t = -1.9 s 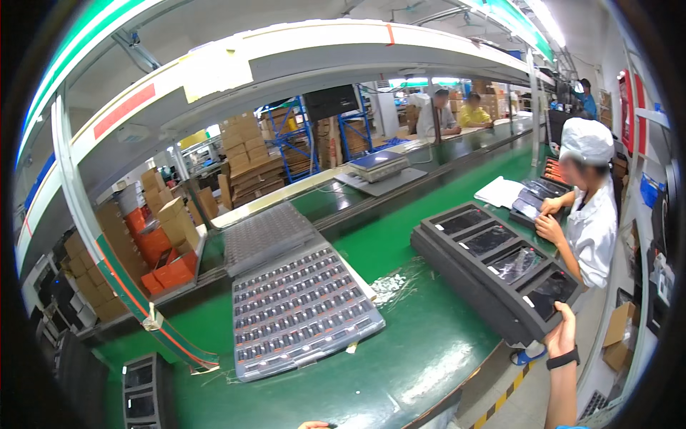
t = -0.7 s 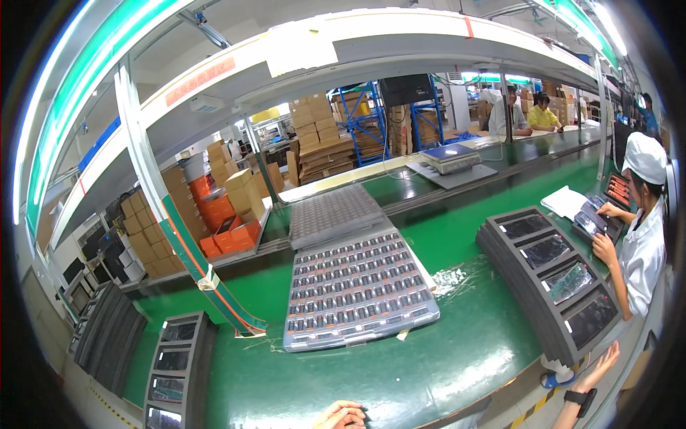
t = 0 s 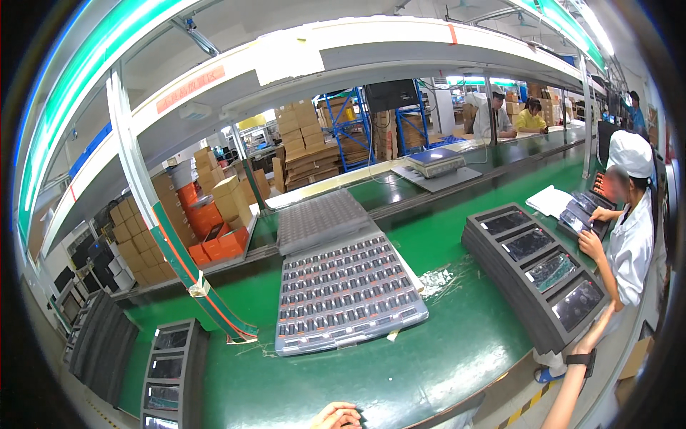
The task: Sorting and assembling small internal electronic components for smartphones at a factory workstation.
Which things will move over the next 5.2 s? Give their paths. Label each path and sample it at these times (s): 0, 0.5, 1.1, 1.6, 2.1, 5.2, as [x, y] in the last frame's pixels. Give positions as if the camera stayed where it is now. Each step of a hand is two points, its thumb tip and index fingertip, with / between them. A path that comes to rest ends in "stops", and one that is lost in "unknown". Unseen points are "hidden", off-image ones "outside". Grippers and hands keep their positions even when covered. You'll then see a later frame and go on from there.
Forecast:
left hand: [342, 411]/[353, 406] [341, 411]/[351, 405] [343, 410]/[352, 403] [342, 412]/[353, 405] [338, 408]/[349, 403] outside
right hand: [613, 310]/[614, 300] [609, 315]/[613, 308] [609, 307]/[601, 298] [587, 323]/[604, 300] [548, 330]/[576, 310] [395, 401]/[387, 390]

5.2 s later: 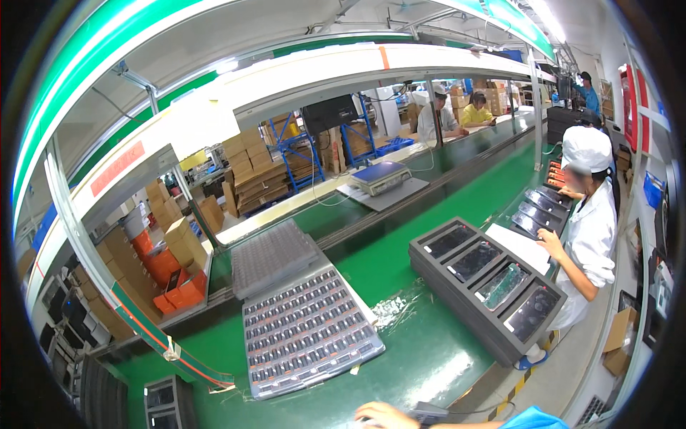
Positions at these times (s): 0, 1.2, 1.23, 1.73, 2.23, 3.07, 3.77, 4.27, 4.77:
black foam tray with four slots: [164, 425] [322, 427] [327, 425] [341, 420] [344, 415] stops
orange smartphone: hidden [252, 427] [258, 425] outside outside [309, 424] [342, 400] [318, 423] [318, 423]
orange smartphone: hidden outside outside outside [319, 428] hidden hidden hidden outside
orange smartphone: hidden [339, 427] [345, 424] [357, 418] [352, 418] [352, 418] hidden hidden hidden
orange smartphone: hidden [386, 414] [391, 410] [399, 399] [397, 399] [390, 395] [370, 405] [357, 411] [353, 413]
left hand: outside outside outside outside outside outside/[294, 424] outside/[294, 425] outside/[301, 418] outside/[298, 414]
right hand: [368, 427]/[359, 419] [424, 379]/[424, 366] [426, 377]/[427, 364] [416, 389]/[409, 372] [412, 398]/[405, 379] [400, 403]/[403, 378] [354, 421]/[357, 398] [367, 420]/[364, 397] [365, 424]/[364, 392]

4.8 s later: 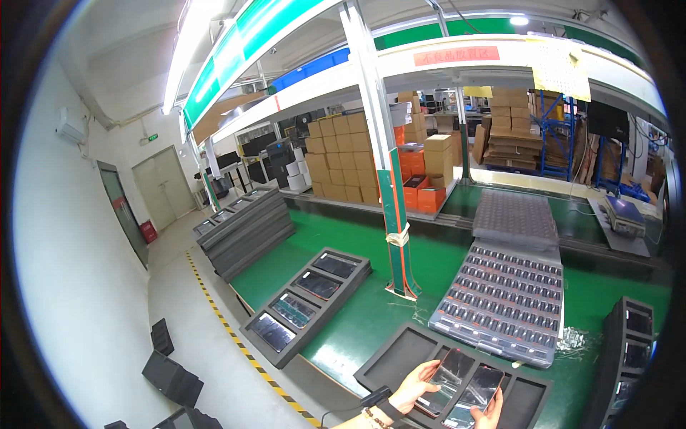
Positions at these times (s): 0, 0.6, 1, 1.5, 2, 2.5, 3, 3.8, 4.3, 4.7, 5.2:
orange smartphone: [446, 381] [446, 370] [473, 387] [470, 379] [473, 386] [481, 411] [480, 410] [495, 406] stops
orange smartphone: [437, 384] [443, 375] [469, 386] [467, 377] [473, 383] [482, 416] [480, 413] [493, 409] stops
orange smartphone: hidden [477, 391] [482, 393] [484, 392] [481, 391] [487, 406] [485, 404] [499, 398] stops
orange smartphone: [476, 397] [487, 394] [489, 399] [492, 401] [483, 397] [486, 403] [484, 401] [499, 396] stops
left hand: [439, 389]/[440, 361] [445, 388]/[449, 370] [478, 408]/[480, 393] [467, 391]/[477, 391] [483, 406]/[484, 388] [463, 419]/[483, 400] [462, 418]/[474, 398] [474, 415]/[490, 395] [474, 415]/[483, 401] stops
right hand: [473, 413]/[500, 388] [481, 410]/[506, 380] [483, 414]/[508, 391] [485, 415]/[517, 390] [498, 414]/[519, 388] [511, 403]/[505, 390] [522, 407]/[534, 392] [546, 388]/[556, 377] [511, 332]/[521, 335] [505, 327]/[513, 332] [500, 330]/[518, 330]

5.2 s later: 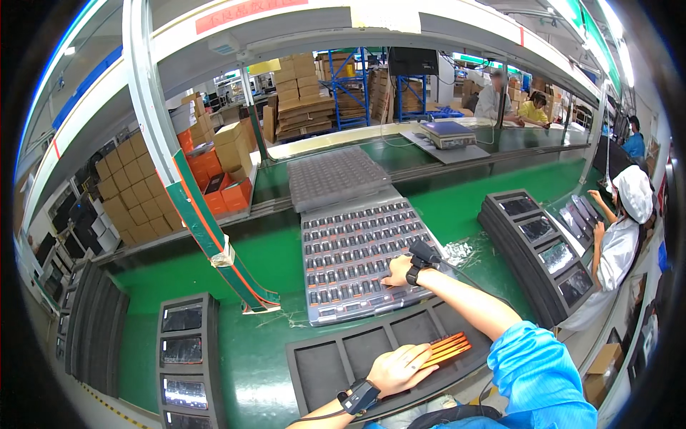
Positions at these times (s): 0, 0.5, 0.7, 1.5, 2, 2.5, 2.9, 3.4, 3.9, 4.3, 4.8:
right hand: [381, 283]/[398, 274] [378, 280]/[389, 281] [370, 286]/[381, 282] [362, 285]/[374, 288] [361, 286]/[368, 281] [434, 301]/[441, 300] [458, 326]/[463, 327] [472, 337]/[470, 313] [477, 332]/[471, 322] [485, 327]/[470, 329] [474, 330]/[480, 326]

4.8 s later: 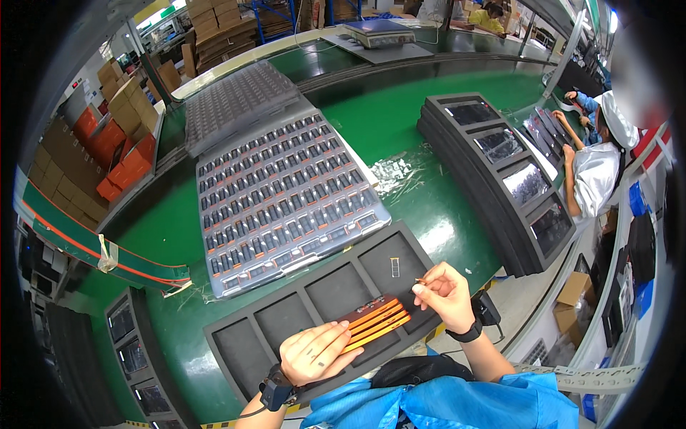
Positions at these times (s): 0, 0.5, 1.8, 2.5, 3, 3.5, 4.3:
small SIM card tray: [394, 267] [394, 267] [394, 267] [395, 267] [399, 294] [385, 310] hidden
small SIM card tray: [419, 282] [387, 310] hidden hidden hidden hidden hidden
right hand: [417, 290]/[426, 285] [392, 311]/[398, 303] [390, 328]/[392, 312] [401, 277]/[401, 260] [405, 294]/[406, 289] [397, 322]/[392, 315] [419, 293]/[426, 275]

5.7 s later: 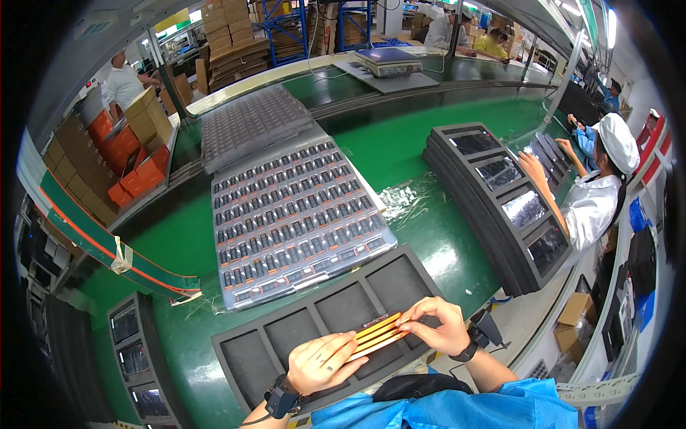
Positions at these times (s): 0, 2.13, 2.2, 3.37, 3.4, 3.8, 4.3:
orange smartphone: [377, 338] [378, 337] [378, 337] [373, 336] [375, 334] [350, 314] [327, 334]
orange smartphone: [379, 344] [380, 343] [380, 344] [375, 343] [376, 341] [359, 325] [355, 325]
orange smartphone: [375, 331] [376, 330] [376, 331] [371, 329] [373, 327] [345, 308] [314, 331]
orange smartphone: [373, 326] [373, 325] [374, 325] [369, 324] [371, 321] [342, 302] [303, 327]
left hand: [362, 357]/[353, 345] [361, 356]/[352, 344] [361, 356]/[352, 344] [364, 356]/[358, 330] [365, 356]/[359, 326] [354, 341]/[331, 310] [319, 340]/[326, 332]
right hand: [404, 326]/[412, 318] [423, 313]/[424, 308] [414, 329]/[414, 324] [392, 343]/[395, 333] [393, 343]/[394, 332] [389, 340]/[394, 307] [359, 335]/[354, 317]

